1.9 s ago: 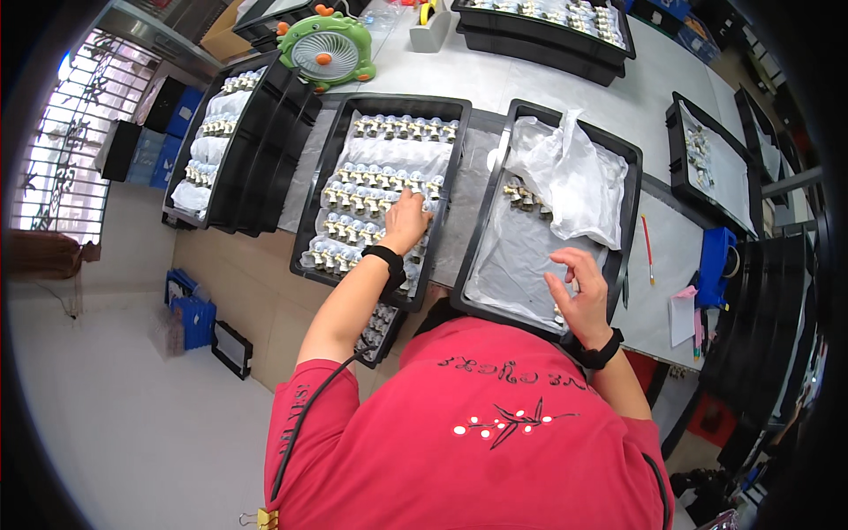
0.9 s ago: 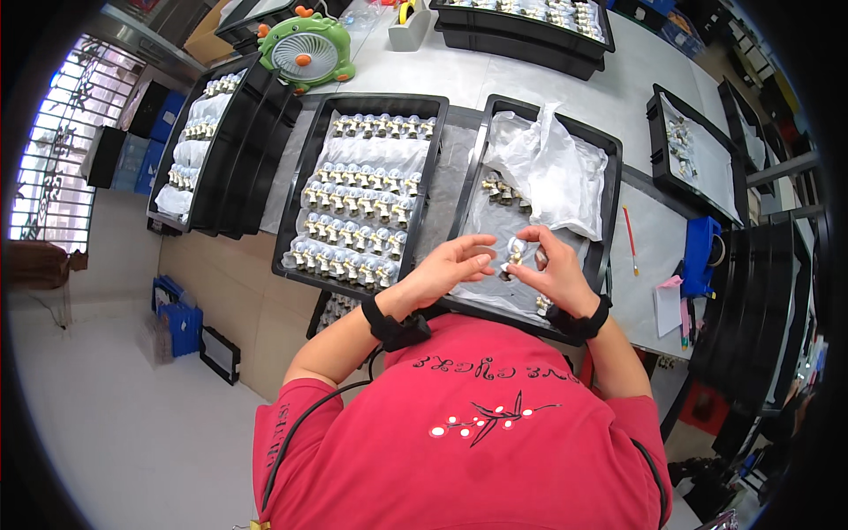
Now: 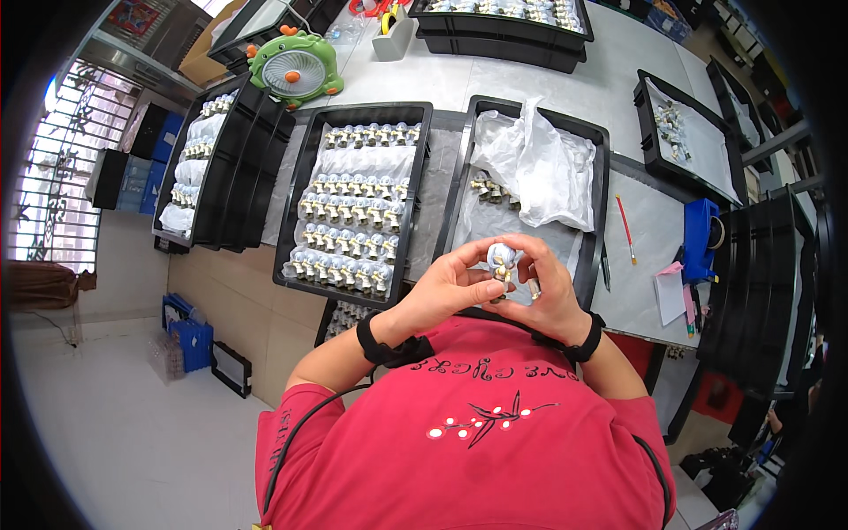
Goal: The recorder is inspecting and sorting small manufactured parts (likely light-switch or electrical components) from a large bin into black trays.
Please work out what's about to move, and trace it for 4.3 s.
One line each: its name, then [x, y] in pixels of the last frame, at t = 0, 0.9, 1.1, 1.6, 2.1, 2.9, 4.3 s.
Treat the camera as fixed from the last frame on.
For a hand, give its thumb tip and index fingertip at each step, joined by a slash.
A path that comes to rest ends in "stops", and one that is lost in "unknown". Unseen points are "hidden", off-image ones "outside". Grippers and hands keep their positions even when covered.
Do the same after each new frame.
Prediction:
small white and gold figurine: [501, 269] [500, 272] [495, 276] [460, 277] [370, 198] [326, 155] [313, 148]
left hand: [499, 287]/[507, 242] [481, 257]/[500, 240] [473, 255]/[503, 248] [468, 265]/[494, 255] [389, 199]/[389, 193] [333, 155]/[333, 152] [474, 260]/[487, 234]
right hand: [491, 305]/[505, 241] [491, 301]/[513, 236] [481, 305]/[505, 240] [479, 301]/[490, 258] [465, 287]/[467, 263] [466, 293]/[472, 276] [502, 266]/[517, 240]

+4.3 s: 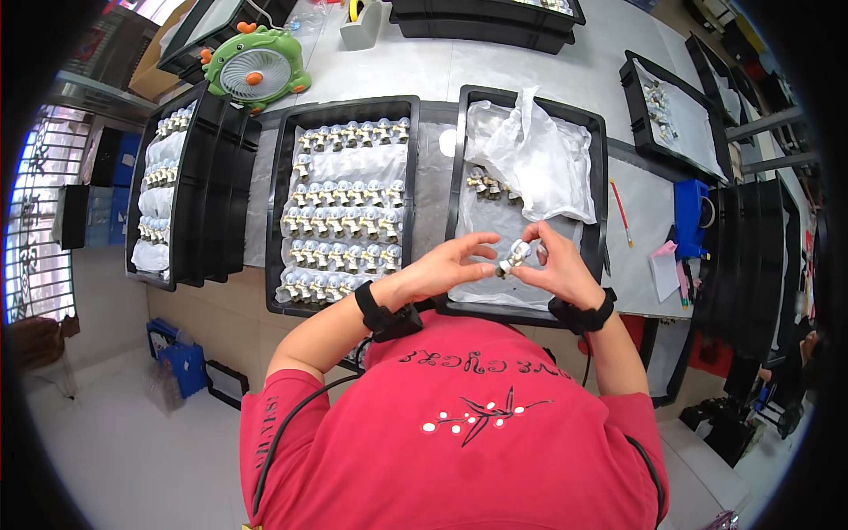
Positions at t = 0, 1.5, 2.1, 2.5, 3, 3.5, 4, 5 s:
small white and gold figurine: [513, 257] [474, 272] [474, 272] [465, 276] [448, 261] [320, 159] [320, 159] [317, 166]
small white and gold figurine: [560, 295] [560, 295] [560, 295] [560, 295] [560, 295] [560, 295] [560, 295] [480, 274]
left hand: [491, 270]/[497, 239] [477, 294]/[468, 227] [458, 274]/[462, 231] [449, 261]/[480, 244] [442, 256]/[459, 234] [328, 160]/[319, 150] [322, 163]/[317, 148] [468, 297]/[484, 245]
right hand: [517, 272]/[528, 243] [472, 300]/[481, 240] [472, 304]/[496, 233] [459, 311]/[487, 237] [463, 296]/[481, 226] [489, 285]/[502, 234] [550, 269]/[554, 256] [483, 296]/[490, 252]

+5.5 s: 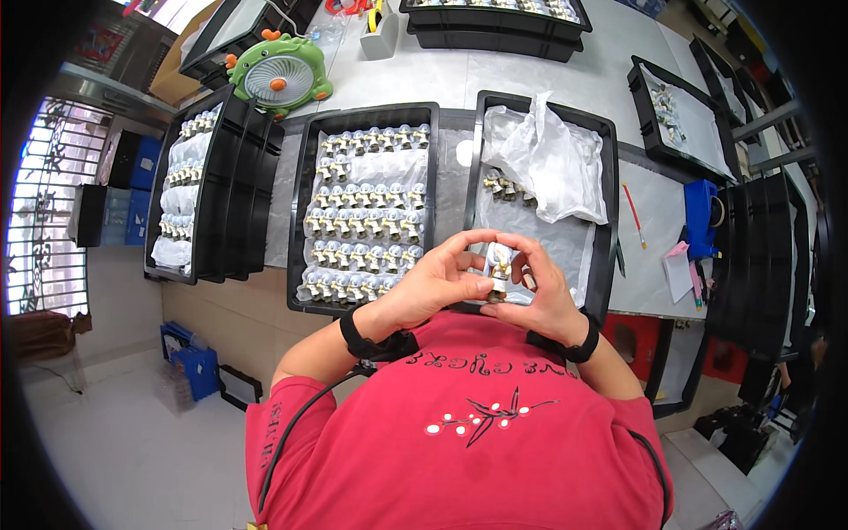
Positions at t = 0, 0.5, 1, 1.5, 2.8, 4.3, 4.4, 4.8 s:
small white and gold figurine: [498, 270] [497, 265] [508, 260] [496, 260] [358, 163] stops
left hand: [490, 284]/[498, 237] [504, 284]/[498, 229] [489, 259]/[499, 236] [479, 246]/[512, 251] [359, 164]/[354, 153] [456, 314]/[462, 287] stops
right hand: [489, 311]/[499, 239] [491, 302]/[502, 241] [498, 295]/[525, 230] [482, 299]/[513, 227] [504, 282]/[511, 248] [568, 172]/[566, 158] [561, 170]/[556, 157] [498, 196]/[490, 165]

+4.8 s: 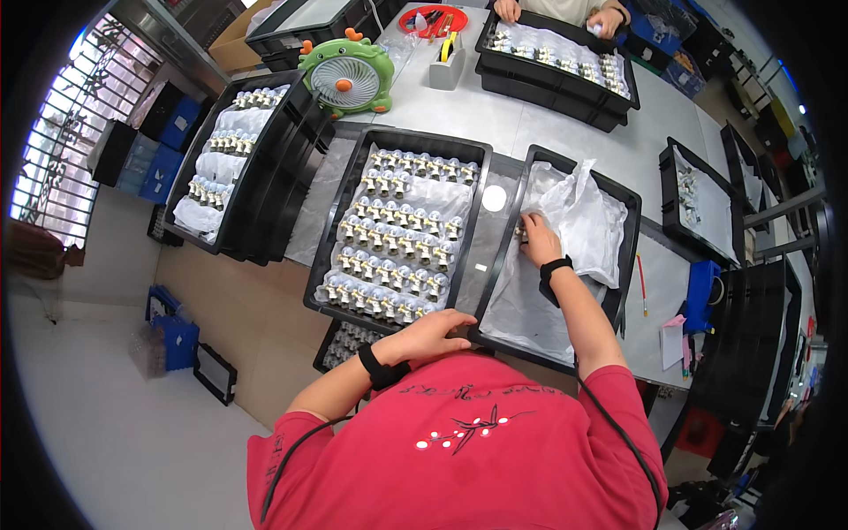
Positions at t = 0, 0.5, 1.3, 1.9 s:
small white and gold figurine: [525, 227] [525, 247] [526, 272] [535, 271]
left hand: [467, 346]/[475, 320] [490, 295]/[495, 284] [500, 277]/[500, 261] [521, 279]/[524, 245]
right hand: [524, 245]/[523, 214] [524, 250]/[525, 228] [524, 291]/[531, 248] [518, 324]/[543, 257]

